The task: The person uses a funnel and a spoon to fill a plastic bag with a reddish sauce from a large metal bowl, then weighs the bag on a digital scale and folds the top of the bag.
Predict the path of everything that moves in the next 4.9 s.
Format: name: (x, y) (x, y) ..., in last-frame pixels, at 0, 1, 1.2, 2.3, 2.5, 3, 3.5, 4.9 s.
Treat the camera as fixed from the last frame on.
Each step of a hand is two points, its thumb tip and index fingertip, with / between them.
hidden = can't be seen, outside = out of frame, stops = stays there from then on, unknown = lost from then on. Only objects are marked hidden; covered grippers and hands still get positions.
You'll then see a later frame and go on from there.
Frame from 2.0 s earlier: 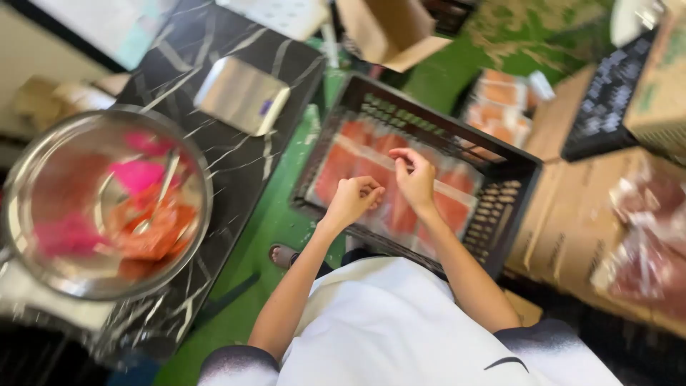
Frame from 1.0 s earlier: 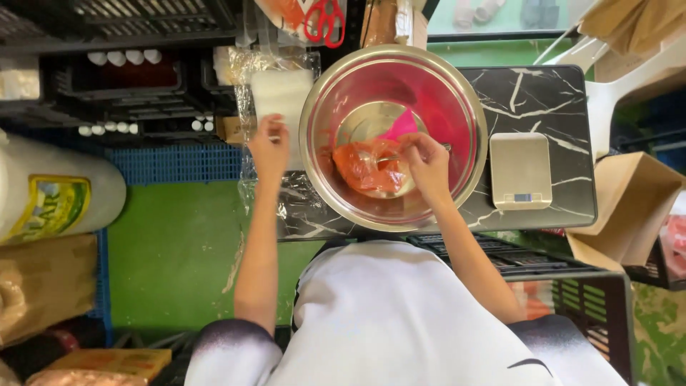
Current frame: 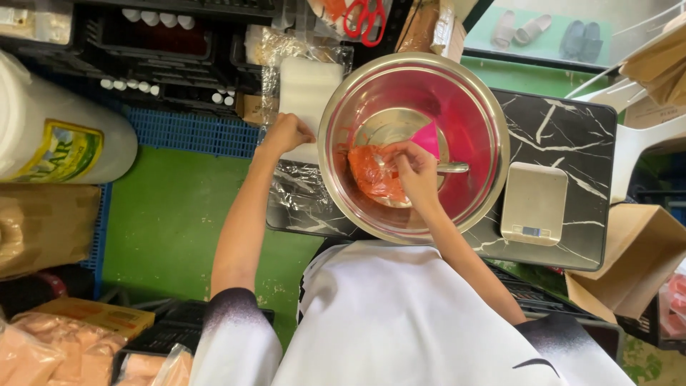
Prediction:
translucent plastic pouch: (307, 101) (309, 100) (309, 99) (302, 88) (324, 79) (422, 165) (419, 170) (421, 148)
left hand: (313, 141)/(312, 139) (308, 153)/(314, 127) (310, 151)/(317, 135) (293, 92)/(292, 107) (320, 92)/(334, 69) (433, 225)/(440, 190) (408, 163)/(415, 159) (438, 173)/(437, 161)
right hand: (400, 157)/(384, 152) (392, 156)/(375, 155) (394, 153)/(379, 153) (404, 159)/(390, 157) (404, 159)/(391, 154) (442, 158)/(433, 157) (441, 167)/(434, 166) (438, 175)/(437, 150)

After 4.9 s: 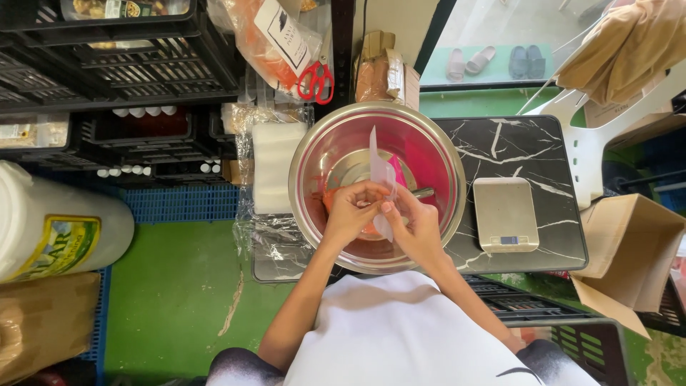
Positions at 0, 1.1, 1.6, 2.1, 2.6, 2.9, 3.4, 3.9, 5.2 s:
translucent plastic pouch: (381, 182) (366, 176) (362, 175) (370, 170) (384, 160) (388, 164) (394, 177) (391, 150) (406, 165)
left hand: (392, 202)/(390, 192) (382, 204)/(376, 207) (380, 212)/(374, 215) (384, 211)/(380, 211) (397, 210)/(393, 204) (394, 191)/(389, 196) (389, 198)/(383, 198) (420, 198)/(413, 195) (359, 137)/(367, 129)
right hand: (389, 204)/(384, 182) (393, 205)/(381, 187) (388, 211)/(381, 204) (394, 211)/(397, 215) (410, 200)/(410, 207) (409, 192)/(416, 185) (422, 190)/(417, 193) (414, 188)/(409, 172) (425, 214)/(410, 212)

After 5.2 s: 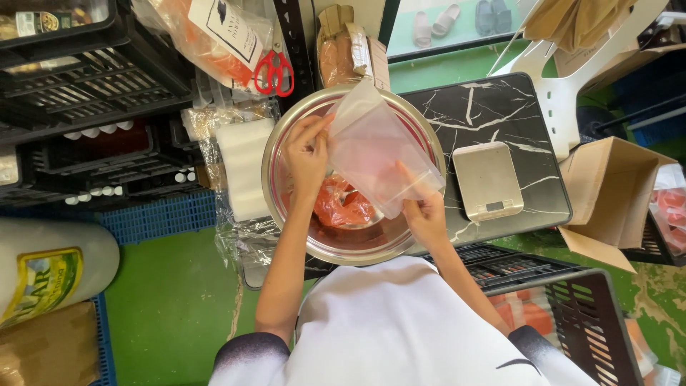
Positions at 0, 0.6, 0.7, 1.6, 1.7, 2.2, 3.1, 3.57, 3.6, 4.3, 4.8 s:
pink plastic funnel: (367, 157) (367, 157) (367, 157) (367, 157) (367, 157) (367, 157) (367, 157) (370, 148) (372, 146) (307, 143) (279, 153)
translucent plastic pouch: (381, 148) (378, 151) (378, 152) (376, 173) (377, 173) (376, 164) (331, 165) (316, 160) (316, 160) (319, 191) (309, 198)
left hand: (327, 125)/(333, 116) (334, 133)/(326, 142) (332, 140)/(328, 137) (336, 162)/(333, 146) (330, 157)/(326, 150) (314, 151)/(315, 153) (362, 182)/(308, 130) (342, 175)/(293, 128) (341, 175)/(293, 128) (333, 169)/(298, 139) (319, 177)/(289, 155)
right hand: (407, 195)/(392, 196) (397, 193)/(400, 155) (395, 195)/(401, 158) (402, 204)/(409, 173) (402, 204)/(410, 172) (399, 195)/(410, 169) (398, 140)/(391, 129) (383, 160)/(378, 154) (385, 156)/(380, 151) (380, 153)/(381, 127) (378, 189)/(377, 186)

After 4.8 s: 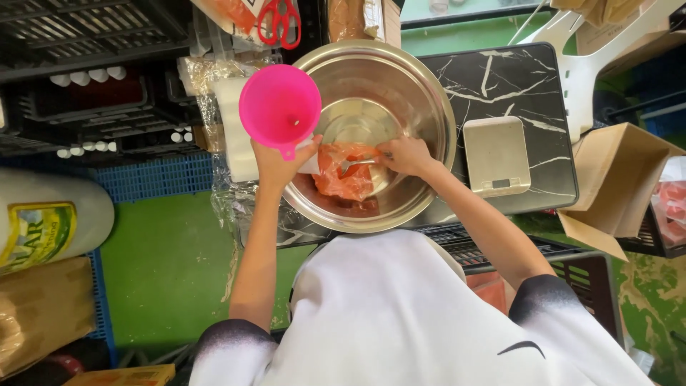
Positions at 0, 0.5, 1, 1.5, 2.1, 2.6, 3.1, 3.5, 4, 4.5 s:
pink plastic funnel: (280, 106) (276, 110) (284, 107) (293, 110) (287, 119) (290, 144) (315, 159) (321, 160) (312, 164) (312, 164)
translucent plastic pouch: (309, 160) (309, 163) (316, 158) (322, 163) (315, 156) (322, 172) (309, 153) (296, 135) (289, 133) (289, 133)
metal spoon: (368, 161) (382, 135) (388, 125) (385, 146) (395, 119) (387, 113) (404, 111) (407, 110) (394, 94) (397, 95)
plastic bag of red-orange seasoning: (345, 172) (367, 151) (369, 139) (363, 142) (363, 135) (360, 132) (375, 127) (380, 128) (367, 110) (364, 110)
left hand: (320, 139)/(290, 111) (318, 144)/(287, 110) (325, 146)/(294, 109) (326, 153)/(295, 116) (332, 155)/(295, 124) (337, 177)/(307, 145) (351, 186)/(287, 138) (308, 188)/(287, 121) (356, 104)/(353, 101) (342, 100)/(343, 97)
right hand: (380, 159)/(379, 156) (400, 120)/(405, 126) (414, 121)/(404, 99) (394, 152)/(400, 149) (401, 118)/(408, 108) (387, 110)/(392, 93) (411, 105)/(409, 98) (413, 106)/(410, 101) (406, 91)/(405, 87) (392, 109)/(394, 108)

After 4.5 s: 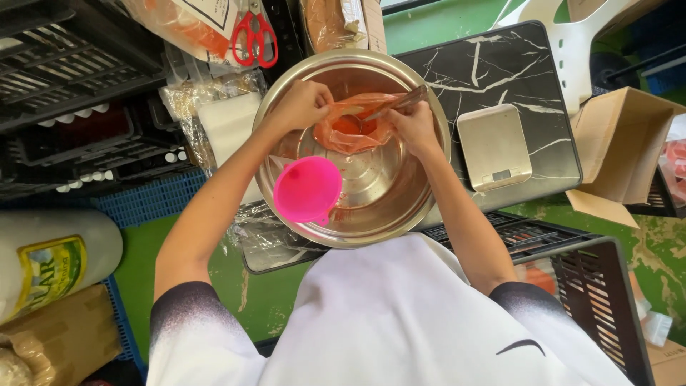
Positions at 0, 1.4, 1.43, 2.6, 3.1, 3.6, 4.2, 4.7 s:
pink plastic funnel: (308, 190) (308, 190) (308, 190) (325, 223) (328, 246) (308, 201) (312, 142) (333, 134)
translucent plastic pouch: (281, 164) (281, 164) (281, 164) (315, 188) (306, 188) (302, 162) (284, 166) (302, 160)
metal spoon: (386, 109) (377, 129) (377, 130) (401, 133) (393, 130) (389, 132) (383, 129) (385, 136)
left hand: (331, 111)/(332, 107) (333, 131)/(347, 82) (333, 131)/(346, 83) (303, 242)/(328, 209) (314, 239)/(335, 216) (306, 203)/(293, 181) (309, 153)/(286, 136) (318, 154)/(299, 129)
right hand: (383, 115)/(386, 112) (395, 120)/(387, 119) (398, 120)/(390, 120) (458, 125)/(446, 124) (450, 121)/(439, 121) (444, 122)/(433, 121) (421, 123)/(419, 115) (426, 131)/(435, 110)

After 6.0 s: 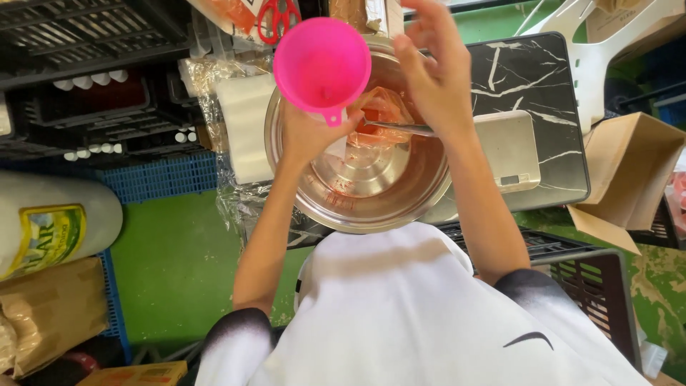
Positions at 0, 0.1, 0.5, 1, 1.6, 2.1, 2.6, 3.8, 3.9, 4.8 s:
pink plastic funnel: (323, 66) (318, 55) (305, 29) (324, 39) (310, 43) (269, 52) (263, 79) (262, 88) (266, 105) (314, 139)
translucent plastic pouch: (337, 139) (336, 134) (363, 102) (371, 104) (349, 112) (328, 113) (325, 137) (315, 142) (314, 152) hidden
metal spoon: (397, 127) (397, 127) (397, 127) (397, 127) (397, 127) (397, 127) (397, 127) (397, 127) (397, 127) (410, 122)
left hand: (359, 115)/(318, 67) (359, 110)/(315, 57) (369, 98)/(357, 78) (376, 101)/(350, 68) (359, 99)/(336, 59) (333, 110)/(307, 80) (273, 118)/(312, 126) (316, 132)/(277, 93) (317, 143)/(283, 111) (345, 173)/(321, 138)
right hand: (398, 37)/(401, 9) (407, 78)/(406, 65) (362, 124)/(350, 120) (358, 130)/(348, 131) (357, 161)/(361, 166) (355, 156)/(347, 153) (345, 133)/(344, 144) (365, 171)/(367, 183) (388, 163)/(381, 166) (457, 111)/(450, 106)

